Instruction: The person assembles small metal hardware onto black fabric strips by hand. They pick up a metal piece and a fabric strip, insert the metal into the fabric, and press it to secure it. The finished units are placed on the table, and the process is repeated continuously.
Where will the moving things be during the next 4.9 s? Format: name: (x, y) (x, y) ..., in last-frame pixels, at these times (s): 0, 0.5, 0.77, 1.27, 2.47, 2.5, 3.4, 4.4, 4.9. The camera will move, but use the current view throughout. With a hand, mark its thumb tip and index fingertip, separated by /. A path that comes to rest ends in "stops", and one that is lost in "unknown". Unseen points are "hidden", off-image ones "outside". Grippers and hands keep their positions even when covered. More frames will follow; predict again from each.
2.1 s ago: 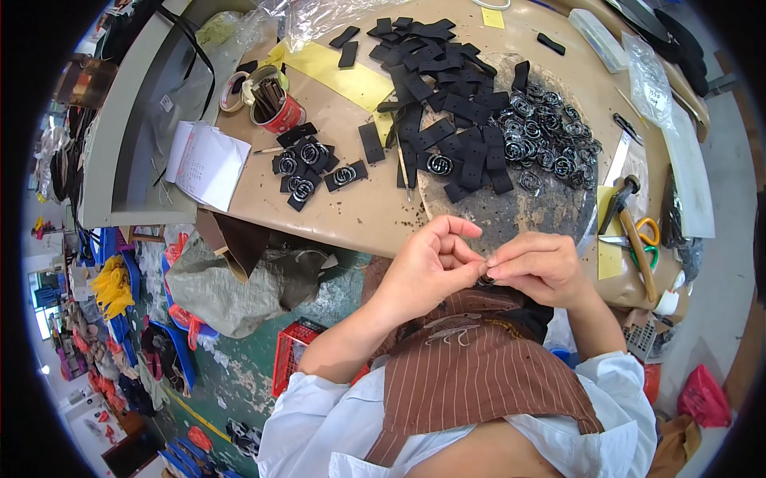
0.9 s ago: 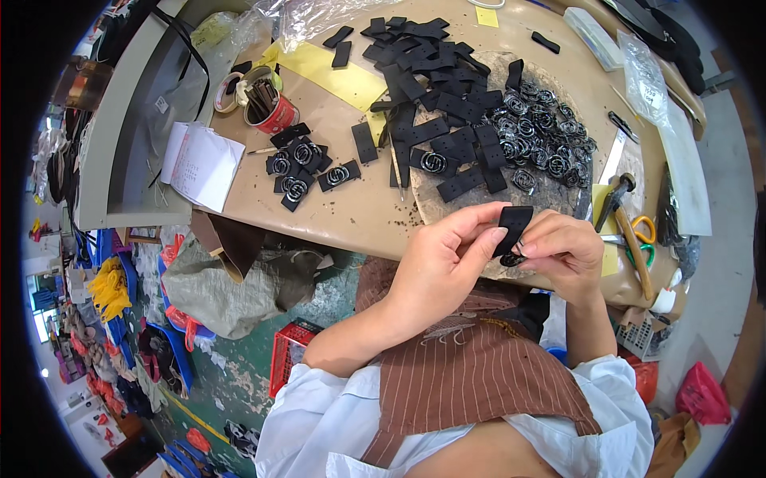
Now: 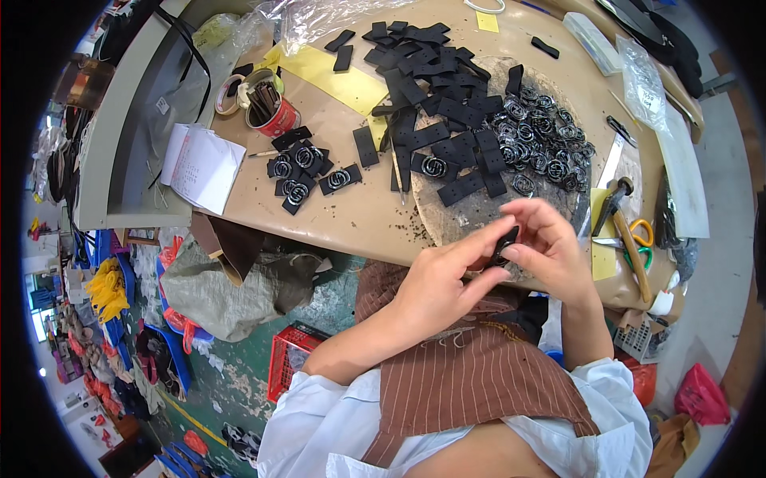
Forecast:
round metal rose ornament: (505, 249) (495, 240) (497, 247) (486, 233) (303, 153) stops
black fabric strip: (504, 245) (495, 237) (497, 244) (486, 228) (306, 153) stops
round metal rose ornament: (523, 184) (523, 184) (523, 184) (523, 184) (507, 206) (501, 209) (489, 232) (488, 266) (484, 275)
left hand: (496, 265)/(499, 225) (485, 248)/(480, 226) (485, 256)/(488, 238) (470, 238)/(476, 217) (499, 222)/(493, 195) (500, 222)/(498, 197) (481, 239)/(489, 219) (477, 264)/(480, 248) (479, 265)/(473, 248)
right hand: (507, 251)/(507, 225) (503, 249)/(506, 232) (503, 259)/(505, 236) (495, 240)/(500, 226) (514, 200)/(517, 196) (511, 207)/(515, 203) (485, 254)/(495, 229) (498, 278)/(497, 261) (498, 278)/(498, 270)

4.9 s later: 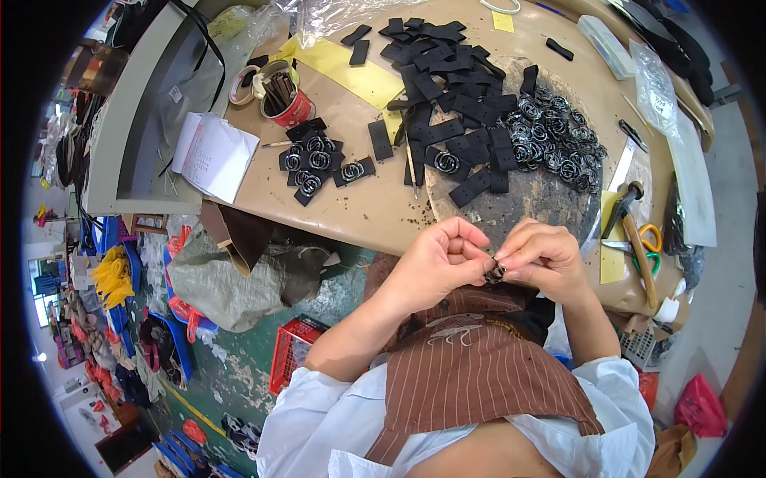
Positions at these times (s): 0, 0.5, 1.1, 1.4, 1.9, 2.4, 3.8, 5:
round metal rose ornament: (494, 271) (557, 252) (532, 229) (533, 256) (530, 244) (520, 247) (491, 243) hidden
black fabric strip: (503, 148) (505, 178) (506, 214) (513, 207) (523, 229) (517, 242) (490, 239) (358, 151)
left hand: (489, 262)/(484, 245) (512, 167)/(494, 142) (488, 208)/(492, 198) (508, 209)/(512, 189) (510, 247)/(516, 215) (504, 249)/(515, 222) (479, 244)/(481, 224) (499, 206)/(499, 179)
right hand: (508, 275)/(509, 267) (559, 261)/(567, 230) (540, 239)/(544, 220) (538, 264)/(550, 250) (531, 258)/(540, 242) (525, 257)/(528, 240) (499, 251)/(500, 235) (560, 173)/(563, 170)

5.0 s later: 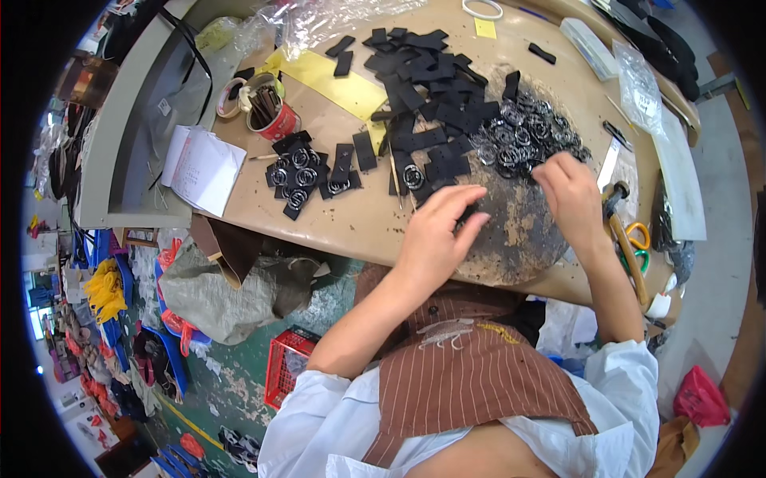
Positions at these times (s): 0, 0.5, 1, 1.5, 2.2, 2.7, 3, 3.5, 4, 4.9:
round metal rose ornament: hidden (510, 197) (505, 210) (509, 261) (478, 236) (485, 245) (485, 238) (486, 273) (489, 280) (532, 250)
left hand: (483, 212)/(481, 186) (507, 206)/(508, 186) (500, 216)/(497, 204) (486, 271)/(501, 270) (472, 240)/(467, 230) (483, 246)/(480, 232) (475, 246)/(473, 221) (478, 270)/(471, 218) (483, 275)/(479, 227) (451, 168)/(452, 148)
right hand: (543, 176)/(546, 174) (531, 202)/(531, 196) (525, 209)/(521, 196) (525, 197)/(523, 185) (492, 254)/(493, 227) (491, 261)/(498, 249) (481, 266)/(493, 256) (492, 264)/(493, 260) (497, 298)/(488, 268) (531, 243)/(528, 222)

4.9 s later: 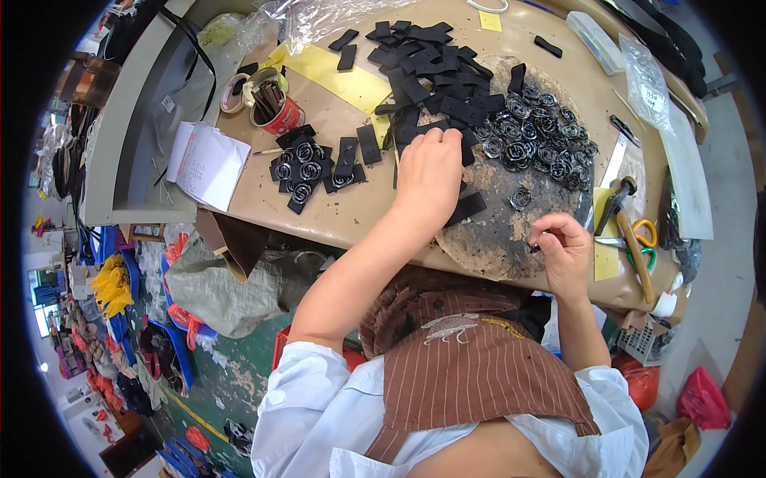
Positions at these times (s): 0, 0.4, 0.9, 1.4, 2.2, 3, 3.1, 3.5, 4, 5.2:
round metal rose ornament: (537, 246) (523, 241) (519, 247) (516, 249) (514, 242) (503, 235) (501, 233) (505, 234) (517, 231) (501, 240)
black fabric strip: (464, 155) (512, 206) (520, 224) (515, 237) (504, 227) (498, 220) (496, 217) (503, 222) (512, 220) (495, 234)
left hand: (458, 162)/(458, 142) (504, 201)/(515, 193) (506, 230)/(518, 208) (504, 237)/(516, 216) (488, 228)/(500, 219) (487, 220)/(498, 205) (486, 218)/(499, 204) (489, 222)/(505, 208) (497, 231)/(504, 209) (489, 242)/(492, 223)
right hand: (537, 239)/(534, 218) (529, 254)/(537, 234) (523, 255)/(533, 241) (522, 252)/(525, 236) (510, 244)/(520, 218) (497, 244)/(512, 230) (498, 244)/(510, 231) (509, 247)/(513, 237) (517, 230)/(534, 198) (526, 236)/(525, 223)

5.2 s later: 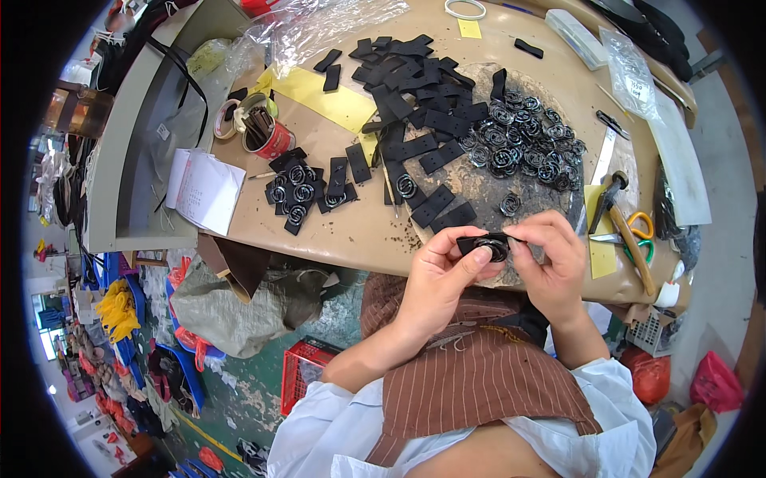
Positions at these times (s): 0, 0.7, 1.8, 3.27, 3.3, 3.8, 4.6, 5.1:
round metal rose ornament: (491, 247) (485, 245) (497, 220) (312, 172) stops
black fabric strip: (483, 243) (480, 240) (498, 216) (314, 172) stops
round metal rose ornament: (510, 204) (510, 204) hidden (512, 209) (510, 208) (476, 241) (473, 252) (482, 244)
left hand: (479, 251)/(481, 232) (481, 248)/(478, 229) (489, 222)/(492, 213) (346, 186)/(328, 168) (379, 197)/(366, 178) (470, 241)/(474, 229) (460, 251)/(466, 241) (458, 250)/(465, 233)
right hand: (515, 242)/(512, 229) (510, 243)/(508, 233) (510, 220)/(505, 214) (515, 203)/(518, 191) (516, 202)/(519, 192) (494, 246)/(490, 237) (483, 268)/(479, 237) (480, 269)/(484, 256)

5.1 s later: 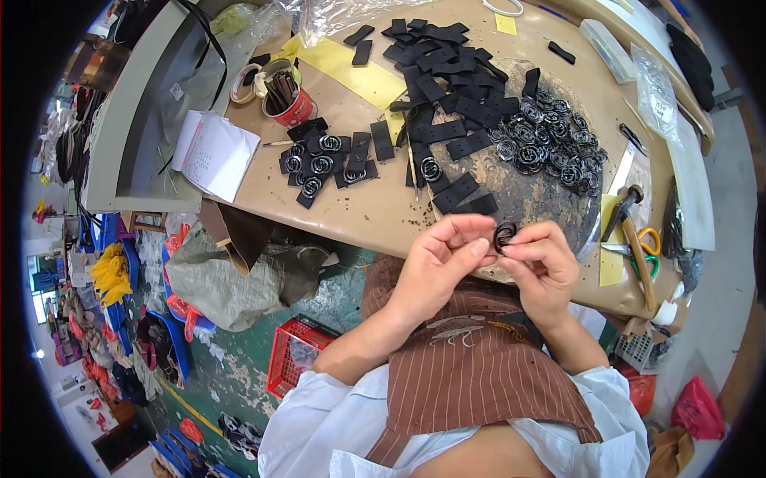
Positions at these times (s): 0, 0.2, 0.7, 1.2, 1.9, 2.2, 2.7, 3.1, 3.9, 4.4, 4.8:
round metal rose ornament: (505, 237) (492, 239) (491, 292) (534, 257) (529, 253) (527, 261) (521, 253) (517, 247) (515, 237) (492, 269) (488, 241)
black fabric strip: (456, 192) (456, 192) (456, 192) (469, 183) (513, 222) (521, 234) (516, 245) (516, 241) (516, 233) (492, 266) (488, 238)
left hand: (481, 240)/(488, 223) (479, 240)/(485, 227) (489, 281)/(493, 274) (454, 196)/(449, 172) (504, 227)/(513, 208) (508, 240)/(517, 213) (504, 251)/(516, 226) (508, 263)/(506, 209) (504, 239)/(502, 222) (485, 268)/(481, 250) (476, 243)/(478, 233)
right hand: (499, 262)/(506, 249) (505, 263)/(512, 233) (501, 301)/(502, 282) (543, 269)/(547, 238) (532, 268)/(547, 252) (530, 273)/(545, 260) (523, 263)/(532, 246) (519, 251)/(516, 228) (520, 247)/(523, 232) (500, 273)/(508, 254) (494, 251)/(497, 232)

